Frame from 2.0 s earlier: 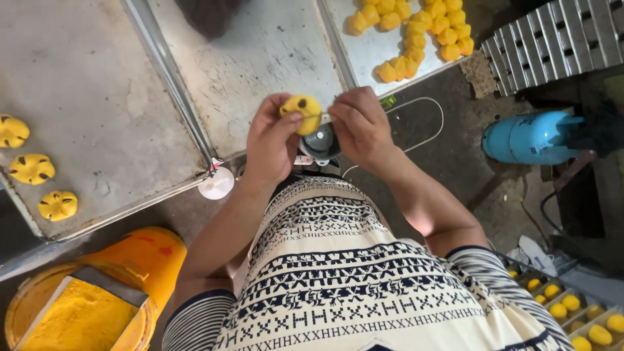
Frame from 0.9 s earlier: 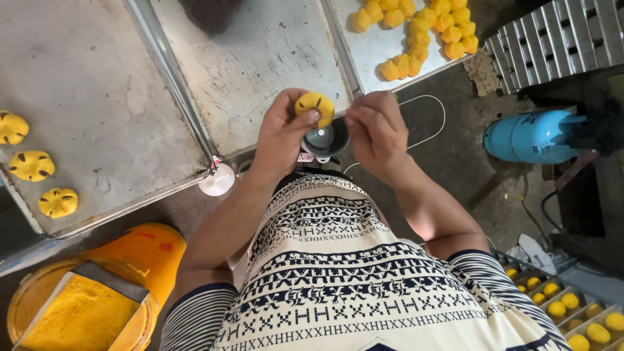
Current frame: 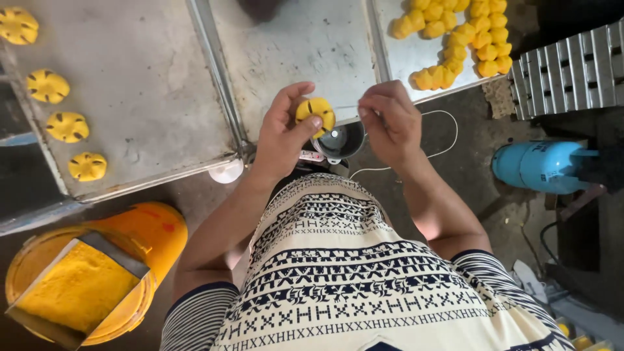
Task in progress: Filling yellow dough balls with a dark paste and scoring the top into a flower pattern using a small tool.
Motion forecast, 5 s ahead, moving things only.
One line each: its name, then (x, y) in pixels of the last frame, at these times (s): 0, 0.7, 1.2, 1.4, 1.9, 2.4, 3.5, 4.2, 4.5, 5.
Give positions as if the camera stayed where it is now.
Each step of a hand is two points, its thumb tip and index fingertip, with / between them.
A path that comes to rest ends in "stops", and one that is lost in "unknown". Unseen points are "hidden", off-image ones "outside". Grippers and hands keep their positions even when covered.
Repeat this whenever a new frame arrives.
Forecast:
yellow filled dough bun: (316, 116) (326, 119) (248, 122) (178, 142) (166, 153) (138, 150) stops
small metal scoring blade: (346, 107) (350, 116) (340, 101) (327, 101) (322, 107) (319, 104) (307, 101) stops
left hand: (323, 122)/(311, 86) (326, 127)/(324, 87) (241, 123)/(230, 96) (179, 150)/(157, 129) (162, 163)/(161, 142) (124, 181)/(111, 158) (374, 159)/(380, 121) (140, 147)/(123, 135) (152, 143)/(144, 141) (138, 143)/(131, 136)
right hand: (362, 106)/(360, 104) (361, 115)/(360, 114) (354, 107)/(352, 103) (342, 107)/(341, 103) (341, 112)/(337, 107) (333, 114)/(333, 107) (459, 68)/(435, 23) (366, 42)/(349, 19) (374, 58)/(364, 42) (376, 72)/(369, 59)

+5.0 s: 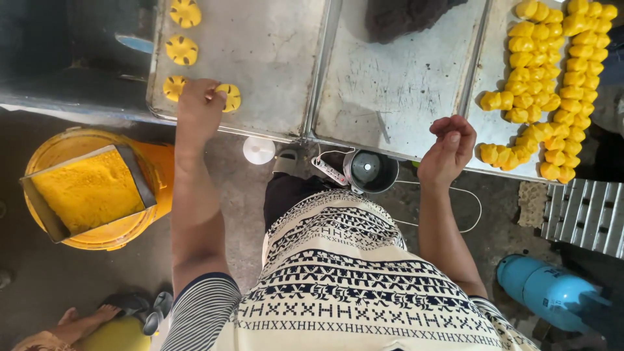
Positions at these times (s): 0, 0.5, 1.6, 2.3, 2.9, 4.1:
yellow filled dough bun: (488, 153) (520, 159) (516, 147) (349, 93) (344, 101) (503, 138)
left hand: (221, 96)/(218, 88) (284, 95)/(278, 71) (452, 141)/(458, 135) (332, 98)/(335, 92) (332, 107)/(335, 101) (445, 134)/(452, 120)
right hand: (458, 132)/(457, 118) (516, 160)/(514, 155) (448, 149)/(453, 142) (437, 6)/outside (423, 9)/outside (455, 146)/(479, 118)

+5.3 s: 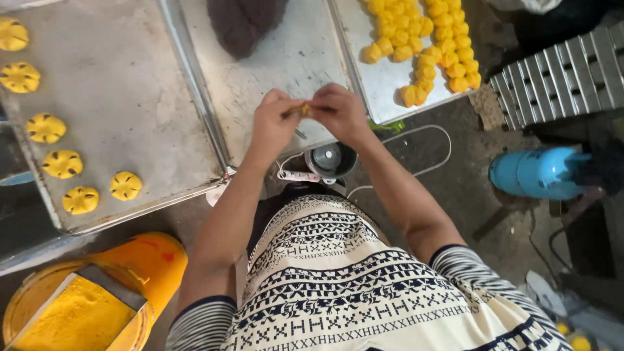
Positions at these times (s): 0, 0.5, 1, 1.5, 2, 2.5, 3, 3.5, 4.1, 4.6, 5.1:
yellow filled dough bun: (305, 110) (313, 98) (312, 96) (314, 97) (310, 104) (306, 110) (302, 102) (291, 93) (276, 100) (265, 100) (258, 105)
left hand: (302, 115)/(306, 103) (308, 104)/(311, 94) (308, 105)/(310, 102) (306, 99)/(309, 99) (340, 83)/(318, 50) (306, 94)/(303, 80) (297, 102)/(299, 85) (290, 97)/(287, 80) (273, 103)/(270, 87) (261, 103)/(256, 88) (255, 108)/(249, 93)
right hand: (305, 112)/(309, 104) (314, 103)/(314, 98) (318, 110)/(322, 71) (316, 102)/(313, 96) (371, 129)/(372, 114) (320, 166)/(317, 152) (292, 180)/(294, 138) (293, 168)/(287, 153) (286, 169)/(278, 145) (280, 166)/(270, 150) (321, 151)/(316, 144)

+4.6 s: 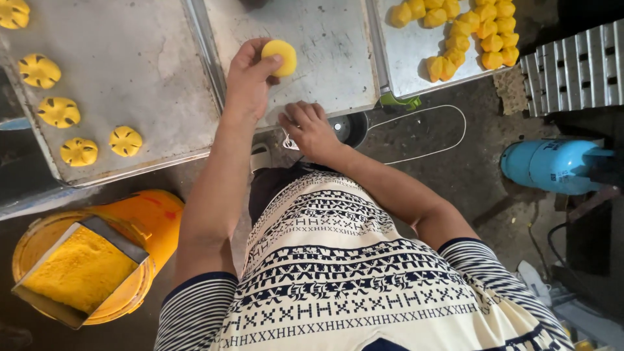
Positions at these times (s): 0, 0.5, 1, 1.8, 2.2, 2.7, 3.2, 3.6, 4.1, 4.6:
small metal scoring blade: hidden hidden (353, 107) (351, 82) (348, 58) (335, 60) (330, 69) (328, 75) (328, 81) (345, 90)
yellow filled dough bun: (279, 58) (271, 63) (298, 71) (305, 42) (310, 53) (306, 57) (309, 63) (315, 74) (320, 75) (330, 83)
left hand: (275, 61)/(271, 43) (268, 66)/(262, 48) (295, 80)/(291, 52) (328, 65)/(315, 40) (315, 58)/(297, 38) (309, 65)/(295, 27) (312, 72)/(299, 47) (320, 81)/(303, 50) (325, 77)/(315, 59) (335, 85)/(326, 67)
right hand: (290, 133)/(280, 115) (335, 121)/(330, 113) (360, 115)/(357, 106) (400, 83)/(408, 73) (356, 66)/(361, 58) (343, 70)/(345, 63) (343, 76)/(343, 71) (346, 73)/(343, 72) (338, 81)/(337, 77) (365, 89)/(359, 87)

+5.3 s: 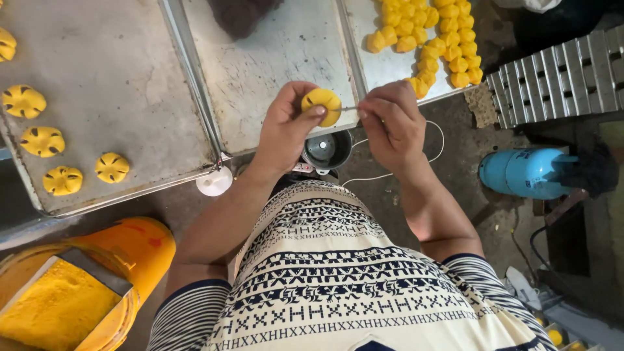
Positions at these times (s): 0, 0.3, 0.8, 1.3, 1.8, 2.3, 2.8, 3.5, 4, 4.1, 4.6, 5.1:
small metal scoring blade: (347, 108) (342, 105) (345, 104) (346, 114) (374, 121) (349, 117) (386, 92) (364, 94) outside outside outside (350, 133)
yellow filled dough bun: (321, 107) (324, 110) (324, 110) (327, 116) (338, 111) (348, 126) (345, 122) (336, 123) (312, 129) (307, 128) (303, 124) (299, 159)
left hand: (327, 111)/(320, 91) (326, 111)/(323, 87) (325, 111)/(322, 86) (326, 117)/(324, 92) (339, 112)/(333, 97) (356, 135)/(350, 104) (347, 125)/(344, 103) (340, 130)/(334, 93) (315, 133)/(307, 98) (308, 132)/(304, 97) (302, 129)/(299, 95) (305, 166)/(297, 128)
right hand: (361, 109)/(360, 105) (354, 112)/(356, 107) (355, 113)/(358, 108) (359, 115)/(357, 113) (385, 123)/(387, 119) (365, 114)/(363, 111) (385, 117)/(393, 107) (367, 118)/(373, 107) outside outside outside (350, 147)/(353, 144)

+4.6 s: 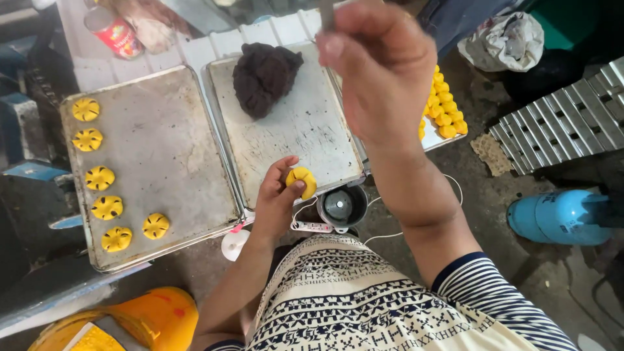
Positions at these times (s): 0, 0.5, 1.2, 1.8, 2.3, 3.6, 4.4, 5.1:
small metal scoring blade: (327, 17) (348, 189) (340, 181) (340, 188) (361, 169) (334, 176) (343, 176) (343, 181)
yellow filled dough bun: (301, 182) (303, 216) (310, 219) (310, 220) (302, 174) (324, 180) (332, 181) (184, 199)
left hand: (301, 186)/(297, 160) (309, 221)/(300, 189) (306, 224)/(311, 192) (308, 225)/(312, 192) (304, 178)/(297, 152) (330, 187)/(325, 164) (343, 189)/(330, 169) (183, 203)/(170, 185)
right hand: (330, 49)/(345, 19) (349, 201)/(351, 198) (341, 191)/(343, 190) (342, 197)/(344, 197) (363, 188)/(371, 176) (337, 173)/(337, 172) (347, 176)/(345, 174) (352, 189)/(351, 184)

